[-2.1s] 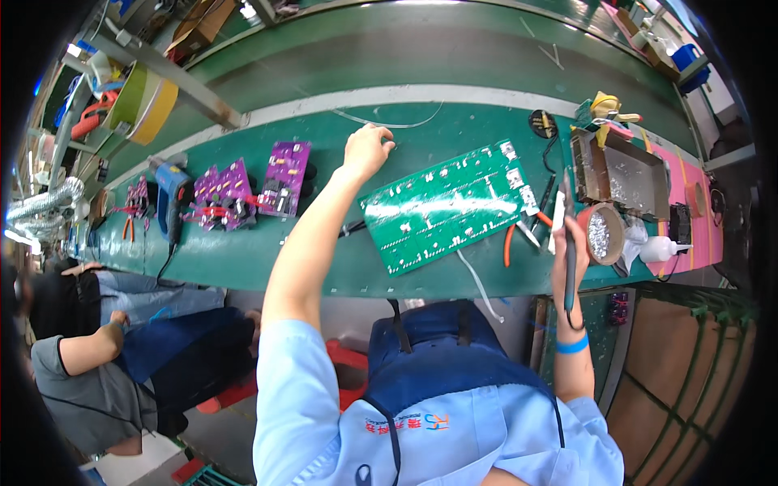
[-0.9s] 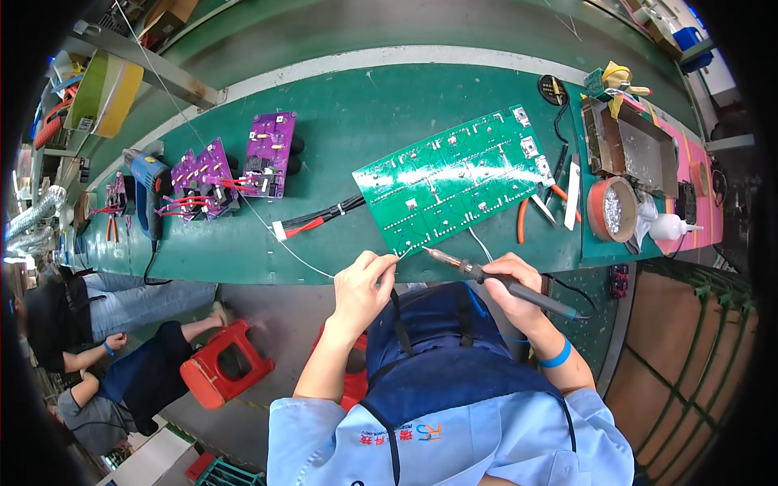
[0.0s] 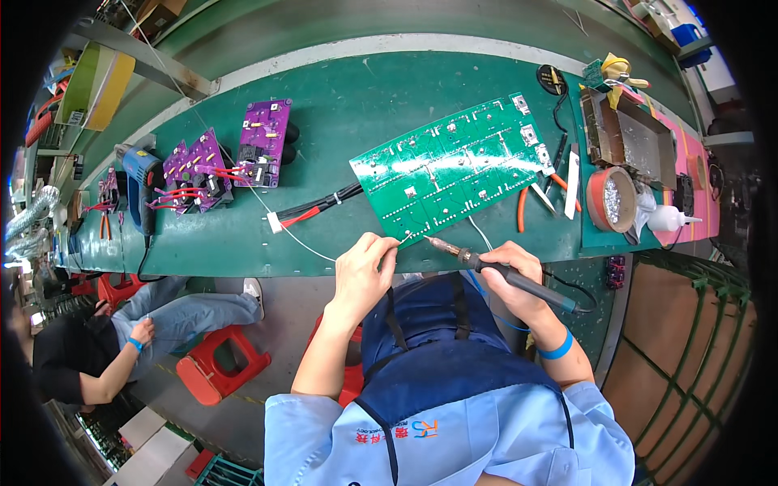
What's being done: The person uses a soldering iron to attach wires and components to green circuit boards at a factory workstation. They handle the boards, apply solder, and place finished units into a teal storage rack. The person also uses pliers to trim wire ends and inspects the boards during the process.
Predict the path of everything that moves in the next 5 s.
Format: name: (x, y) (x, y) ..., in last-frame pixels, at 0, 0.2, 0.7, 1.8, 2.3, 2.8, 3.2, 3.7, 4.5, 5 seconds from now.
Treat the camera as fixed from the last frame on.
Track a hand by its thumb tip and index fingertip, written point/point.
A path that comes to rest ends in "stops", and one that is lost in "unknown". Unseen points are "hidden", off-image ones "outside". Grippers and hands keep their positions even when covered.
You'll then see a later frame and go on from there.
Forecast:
soldering iron: (496, 270) (493, 269) (494, 273) (663, 186) (651, 181) stops
solder wire: (289, 233) (297, 221) (289, 227) (339, 68) stops
left hand: (393, 250)/(396, 245) (397, 246)/(398, 242) (388, 252)/(390, 248) (360, 106)/(347, 89) (364, 186)/(356, 168) (366, 183)/(364, 168) (364, 172)/(358, 168) (307, 201)/(315, 212) (373, 195)/(373, 192) (373, 181)/(385, 176)
right hand: (483, 273)/(484, 258) (481, 272)/(483, 256) (481, 275)/(482, 261) (679, 207)/(669, 198) (665, 205)/(655, 193) (665, 204)/(652, 193) (523, 135)/(511, 117) (508, 132)/(496, 116) (563, 125)/(564, 128) (536, 143)/(526, 140)

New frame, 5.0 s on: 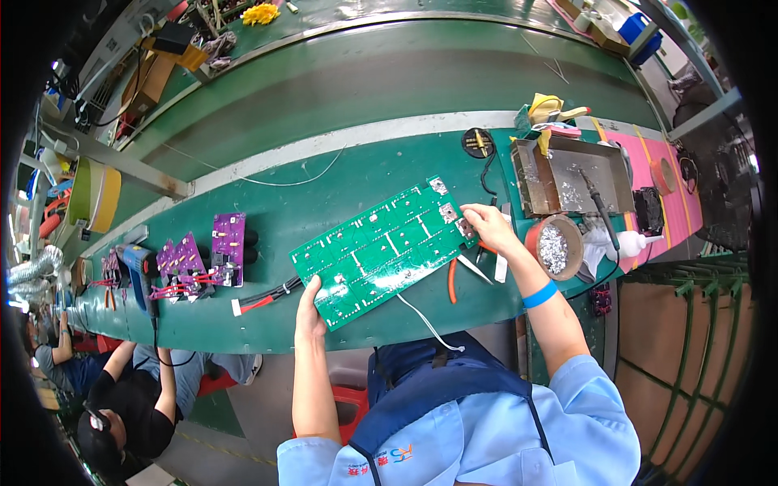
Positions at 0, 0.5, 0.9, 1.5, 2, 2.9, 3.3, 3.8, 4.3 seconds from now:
green circuit board assembly: (385, 252) (383, 281) (399, 307) (393, 312) (389, 253) stops
soldering iron: (602, 209) (602, 209) (602, 209) (602, 209) (602, 209) (628, 221) (588, 246) (489, 233) (497, 226)
solder wire: (270, 183) (270, 183) (270, 183) (270, 183) (270, 183) (275, 179) (312, 240) stops
left hand: (316, 276)/(329, 268) (294, 321)/(311, 296) (302, 331)/(323, 308) (301, 334)/(318, 314) (316, 271)/(330, 260) (333, 167)/(332, 166) (392, 255)/(390, 249) (405, 246)/(403, 241) (395, 238)/(395, 232)
right hand: (466, 212)/(459, 210) (501, 241)/(487, 219) (480, 247)/(438, 249) (476, 244)/(436, 244) (611, 243)/(592, 229) (642, 247)/(634, 230) (588, 228)/(584, 221) (472, 228)/(470, 227) (482, 219)/(480, 217)

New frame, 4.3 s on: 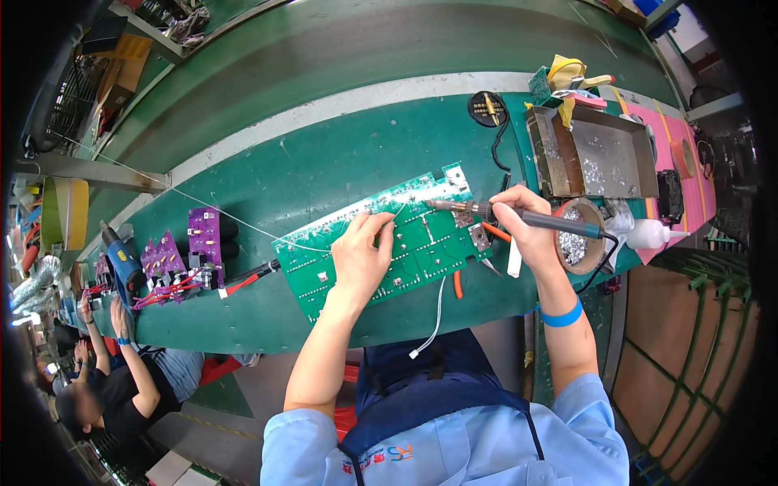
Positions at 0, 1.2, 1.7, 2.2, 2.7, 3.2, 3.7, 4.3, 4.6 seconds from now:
soldering iron: (513, 215) (606, 294) (591, 318) (568, 327) (555, 340) (544, 351) (526, 350) (506, 349) (504, 349)
solder wire: (286, 241) (273, 274) (294, 289) (289, 298) (287, 303) (275, 310) (245, 320) (227, 299) (214, 276)
left hand: (390, 227)/(389, 220) (443, 337)/(446, 333) (403, 307)/(402, 303) (393, 319)/(396, 313) (391, 334)/(390, 331) (380, 334)/(379, 330) (345, 314)/(342, 308) (312, 289)/(309, 278) (316, 244)/(310, 235)
right hand: (495, 206)/(493, 203) (594, 269)/(598, 262) (578, 292)/(582, 282) (552, 302)/(556, 292) (540, 317)/(544, 307) (534, 322)/(538, 313) (525, 319)/(529, 310) (513, 319)/(514, 308) (515, 316)/(517, 305)

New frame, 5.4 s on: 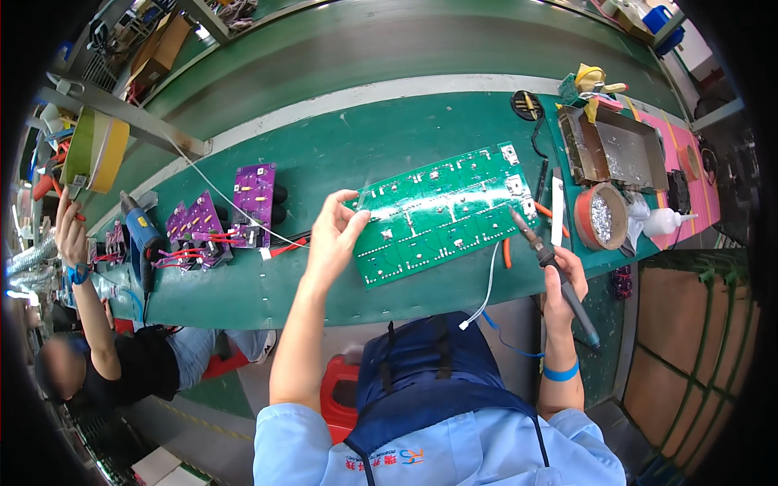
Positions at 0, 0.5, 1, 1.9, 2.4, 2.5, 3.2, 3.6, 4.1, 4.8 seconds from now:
soldering iron: (556, 270) (463, 247) (442, 258) (482, 239) (601, 248) (620, 269) (646, 244) (639, 191) (633, 186) (631, 188)
solder wire: (265, 228) (266, 238) (267, 232) (261, 241) (268, 263) (255, 269) (306, 271) stops
left hand: (366, 213)/(357, 195) (375, 236)/(375, 230) (375, 235)/(375, 227) (382, 273)/(384, 269) (378, 324)/(377, 321) (372, 326)/(372, 322) (378, 272)/(381, 262) (386, 278)/(382, 259) (382, 278)/(378, 261) (343, 258)/(343, 256)
right hand: (549, 267)/(554, 253) (448, 246)/(447, 229) (432, 257)/(430, 244) (469, 243)/(464, 225) (595, 241)/(602, 227) (614, 246)/(622, 235) (650, 239)/(650, 233) (659, 216)/(643, 202) (656, 207)/(638, 194) (561, 246)/(552, 247)

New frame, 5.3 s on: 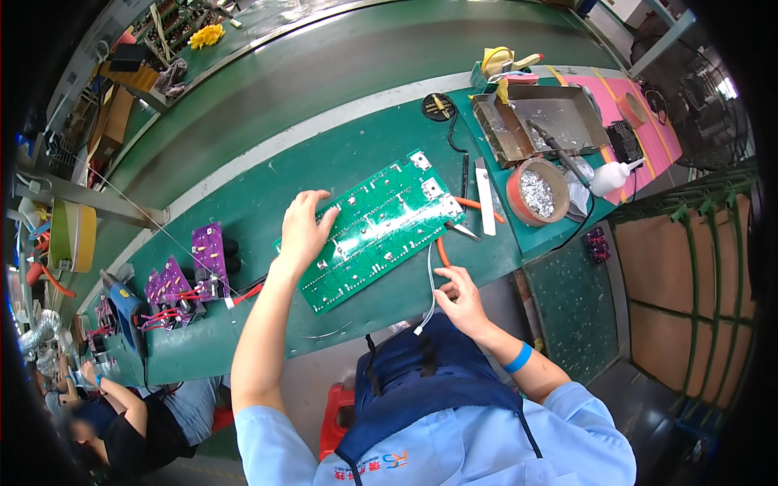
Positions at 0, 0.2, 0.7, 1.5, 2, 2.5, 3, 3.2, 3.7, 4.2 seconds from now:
green circuit board assembly: (371, 231) (376, 231) (376, 238) (373, 253) (350, 259) (356, 282) (364, 290) (365, 287) (361, 305) (363, 304)
left hand: (332, 207)/(324, 199) (345, 187)/(345, 195) (354, 204)/(350, 214) (381, 250)/(374, 230) (358, 287)/(330, 246) (384, 293)/(362, 249) (387, 320)/(367, 290) (385, 367)/(378, 350) (312, 359)/(301, 352) (292, 359)/(284, 361)
right hand: (436, 291)/(436, 274) (428, 294)/(425, 278) (460, 285)/(448, 285) (477, 270)/(462, 269) (477, 231)/(461, 221) (472, 209)/(462, 206) (485, 242)/(479, 238) (488, 250)/(484, 244) (475, 262)/(470, 256) (478, 271)/(473, 265)

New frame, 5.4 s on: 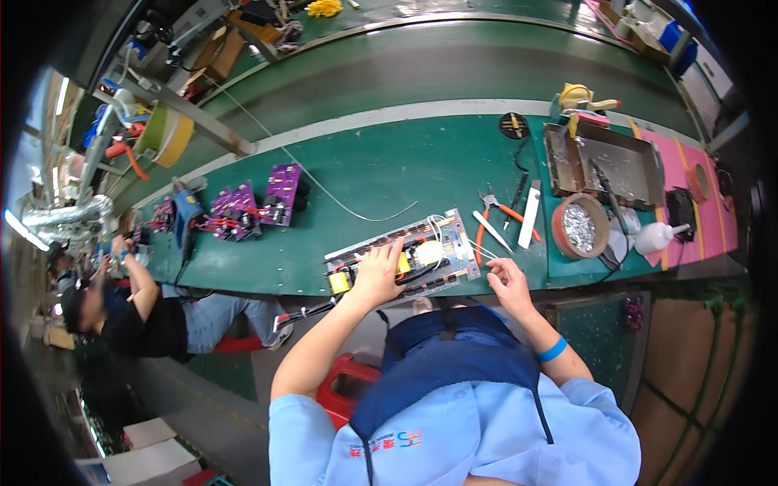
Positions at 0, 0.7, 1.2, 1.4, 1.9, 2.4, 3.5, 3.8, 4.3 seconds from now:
green circuit board assembly: (404, 261) (392, 382) outside outside outside outside outside outside outside
left hand: (401, 284)/(399, 238) (391, 406)/(356, 362) (372, 485)/(340, 457) outside/(339, 480) outside outside unknown
right hand: (490, 276)/(489, 267) (477, 271)/(472, 269) (262, 299)/(251, 292) (196, 418)/(192, 420) unknown

